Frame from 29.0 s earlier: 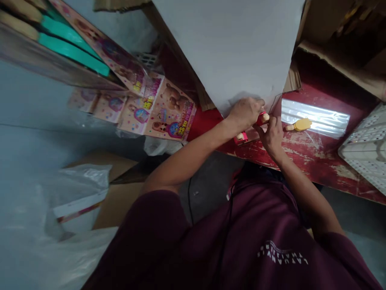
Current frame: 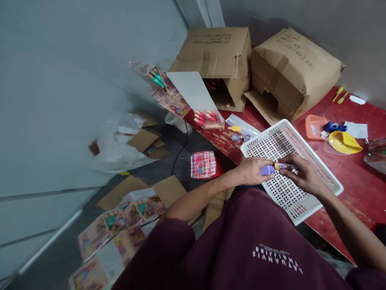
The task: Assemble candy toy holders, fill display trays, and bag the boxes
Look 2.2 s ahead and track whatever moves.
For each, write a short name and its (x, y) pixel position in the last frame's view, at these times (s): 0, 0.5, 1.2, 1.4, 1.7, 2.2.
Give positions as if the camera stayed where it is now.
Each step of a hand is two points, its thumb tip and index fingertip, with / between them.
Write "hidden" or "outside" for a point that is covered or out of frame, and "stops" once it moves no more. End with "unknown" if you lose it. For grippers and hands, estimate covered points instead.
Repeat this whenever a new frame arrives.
purple popsicle-shaped toy holder: (267, 170) (265, 188) (247, 179) (234, 166) (208, 136) (191, 109)
clear candy tube with yellow cap: (283, 167) (277, 190) (253, 179) (236, 162) (208, 131) (194, 116)
left hand: (273, 177)/(276, 166) (269, 195)/(268, 190) (247, 185)/(249, 179) (229, 165)/(239, 156) (204, 134)/(213, 130) (187, 109)/(193, 110)
right hand: (280, 172)/(279, 165) (274, 198)/(271, 190) (248, 183)/(253, 182) (232, 157)/(239, 169) (201, 130)/(208, 135) (191, 115)/(197, 116)

